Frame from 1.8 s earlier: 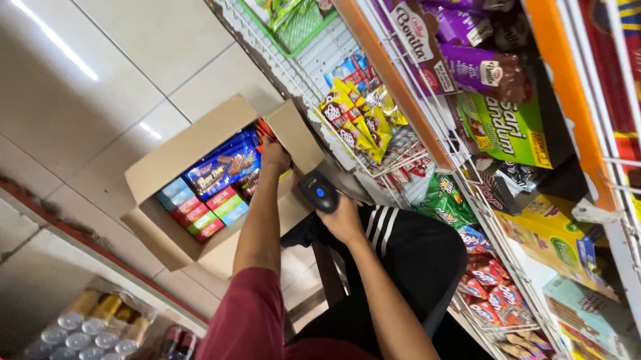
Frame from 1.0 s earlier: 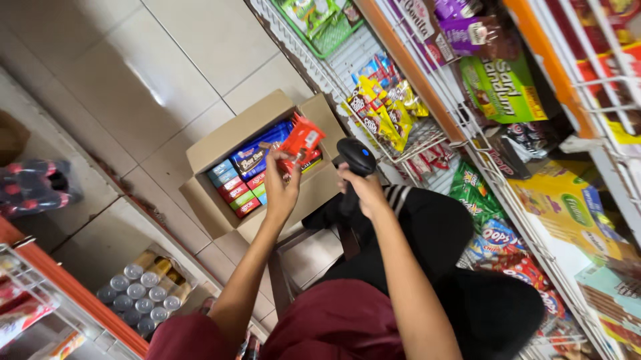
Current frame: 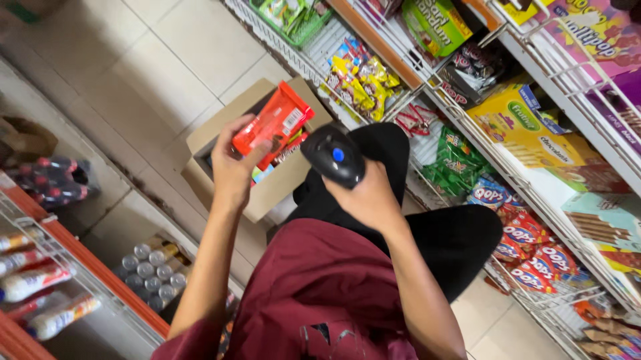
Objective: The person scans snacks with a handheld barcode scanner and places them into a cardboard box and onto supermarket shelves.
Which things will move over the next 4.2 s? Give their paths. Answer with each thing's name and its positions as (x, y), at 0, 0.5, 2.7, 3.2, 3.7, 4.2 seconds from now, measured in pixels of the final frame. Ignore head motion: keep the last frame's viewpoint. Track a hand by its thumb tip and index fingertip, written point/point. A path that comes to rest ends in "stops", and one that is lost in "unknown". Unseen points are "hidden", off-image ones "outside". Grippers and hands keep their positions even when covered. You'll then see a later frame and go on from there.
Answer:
black handheld barcode scanner: (333, 157) (377, 147) (458, 140) (411, 116) (339, 121) (338, 130)
red Snaps snack packet: (273, 123) (314, 144) hidden hidden hidden hidden
left hand: (268, 142)/(252, 119) (291, 147)/(294, 124) unknown
right hand: (325, 176)/(332, 166) (349, 166)/(348, 149) (434, 146)/(437, 134) (391, 130)/(391, 121) (331, 136)/(331, 134) (332, 143)/(336, 144)

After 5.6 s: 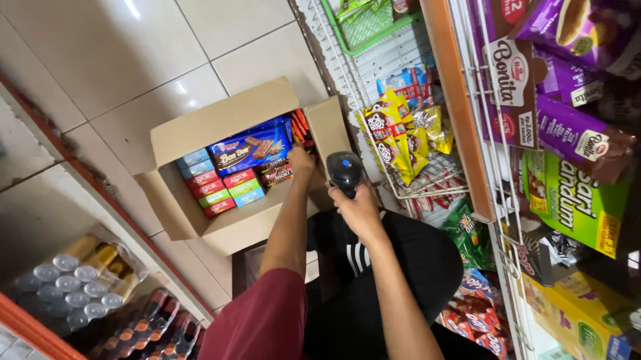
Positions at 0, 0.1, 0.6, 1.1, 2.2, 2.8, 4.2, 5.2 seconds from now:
black handheld barcode scanner: (345, 170) (342, 168) (347, 164) (346, 163) (394, 200) (475, 344) outside outside
red Snaps snack packet: (296, 133) (296, 133) (297, 130) (291, 124) (314, 202) (429, 327) (541, 260) outside
left hand: (311, 152)/(303, 141) (310, 152)/(302, 142) (305, 148)/(307, 141) (302, 135)/(293, 142) (265, 216)/(258, 217) (391, 338)/(386, 341) (528, 244)/(525, 222) outside
right hand: (330, 187)/(334, 183) (330, 188)/(333, 183) (334, 182)/(337, 178) (333, 181)/(338, 177) (357, 220)/(365, 206) (435, 346)/(447, 326) outside outside/(542, 349)

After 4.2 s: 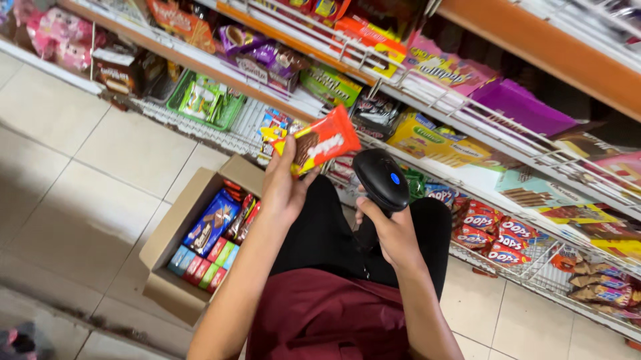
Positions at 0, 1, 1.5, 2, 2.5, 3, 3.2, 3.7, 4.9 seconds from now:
black handheld barcode scanner: (380, 181) (389, 169) (385, 169) (382, 168) (351, 173) (264, 185) (268, 189) (273, 190) (264, 189)
red Snaps snack packet: (317, 141) (363, 24) (363, 24) hidden hidden hidden hidden hidden hidden
red Snaps snack packet: hidden hidden hidden hidden hidden hidden hidden (257, 208) (243, 228)
left hand: (287, 140)/(297, 135) (348, 8)/outside outside (347, 33)/(346, 30) (284, 128)/(280, 115) (259, 250)/(260, 249) (269, 247)/(268, 244) (280, 212)/(266, 210) (233, 240)/(231, 235)
right hand: (359, 202)/(360, 189) (369, 185)/(370, 173) (365, 184)/(365, 173) (362, 184)/(362, 174) (335, 194)/(336, 182) (264, 206)/(265, 205) (266, 208)/(268, 207) (270, 207)/(270, 206) (260, 204)/(261, 203)

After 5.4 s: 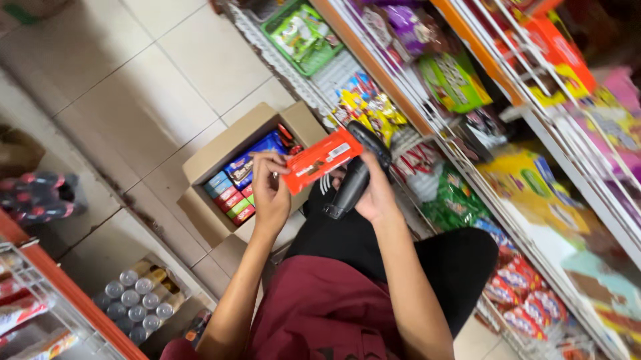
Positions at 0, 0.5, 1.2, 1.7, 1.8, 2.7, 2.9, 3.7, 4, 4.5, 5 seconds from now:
black handheld barcode scanner: (363, 155) (420, 162) (389, 208) (401, 207) (407, 208) (444, 194) (459, 191) (485, 177) (479, 174) (462, 169) (366, 146)
red Snaps snack packet: (320, 160) (366, 158) (367, 145) (365, 154) (365, 156) (399, 174) (414, 165) (552, 6) (541, 17) hidden hidden
left hand: (289, 170)/(286, 173) (330, 167)/(336, 163) (350, 159)/(344, 141) (351, 165)/(346, 136) (351, 164)/(348, 140) (371, 191)/(370, 188) (386, 189)/(400, 167) outside (513, 6)/outside (553, 34)/(557, 19) (315, 179)/(310, 169)
right hand: (363, 150)/(346, 150) (391, 172)/(395, 160) (372, 215)/(388, 203) (378, 213)/(386, 206) (382, 213)/(389, 204) (425, 196)/(419, 176) (435, 190)/(431, 169) (457, 173)/(463, 155) (450, 170)/(456, 155) (434, 167)/(437, 155) (351, 155)/(350, 151)

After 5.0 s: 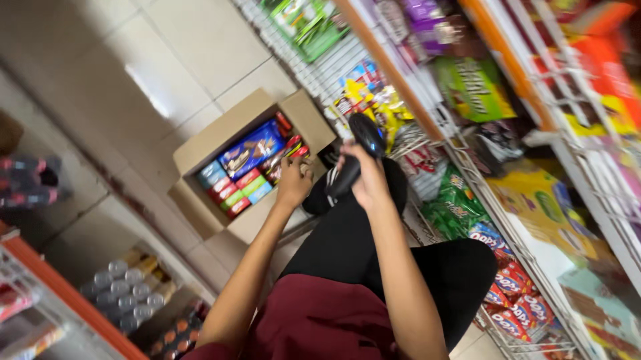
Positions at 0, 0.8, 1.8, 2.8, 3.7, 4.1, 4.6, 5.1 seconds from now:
black handheld barcode scanner: (365, 139) (325, 124) (314, 130) (320, 131) (356, 150) (408, 181) (417, 230) (414, 215)
red Snaps snack packet: (283, 122) (283, 122) (284, 129) (272, 141) (314, 181) (368, 202) (396, 203) (392, 206)
left hand: (309, 169)/(305, 158) (302, 168)/(300, 164) (311, 152)/(298, 142) (287, 161)/(285, 157) (296, 200)/(297, 189) (348, 184)/(348, 152) (359, 184)/(364, 155) (357, 171)/(371, 155)
right hand: (348, 148)/(348, 143) (316, 140)/(318, 141) (310, 147)/(314, 145) (315, 147)/(318, 148) (329, 167)/(334, 153) (381, 191)/(392, 180) (414, 253)/(427, 228) (394, 232)/(416, 200)

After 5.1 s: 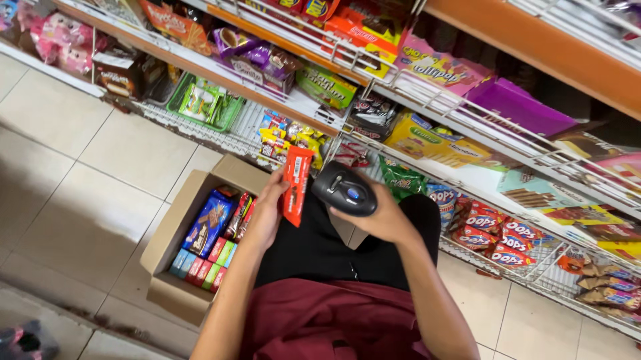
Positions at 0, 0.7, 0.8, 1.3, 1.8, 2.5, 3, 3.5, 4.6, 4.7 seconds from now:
black handheld barcode scanner: (344, 190) (386, 147) (392, 133) (414, 88) (393, 116) (391, 119) (387, 120) (382, 126) (381, 137) (374, 141)
red Snaps snack packet: (295, 185) (333, 103) (337, 85) (346, 29) (371, 10) outside outside (375, 6) hidden hidden
left hand: (287, 183)/(294, 166) (341, 118)/(341, 110) (343, 100)/(341, 89) (343, 39)/outside (367, 8)/outside (375, 24)/(368, 12) (378, 35)/(379, 13) (373, 47)/(379, 13) (376, 52)/(379, 0) (355, 70)/(358, 21)
right hand: (334, 213)/(340, 178) (367, 161)/(365, 134) (370, 146)/(373, 118) (386, 99)/(388, 74) (368, 124)/(371, 104) (365, 129)/(365, 115) (359, 133)/(360, 119) (356, 137)/(357, 123) (357, 147)/(362, 134) (352, 156)/(355, 145)

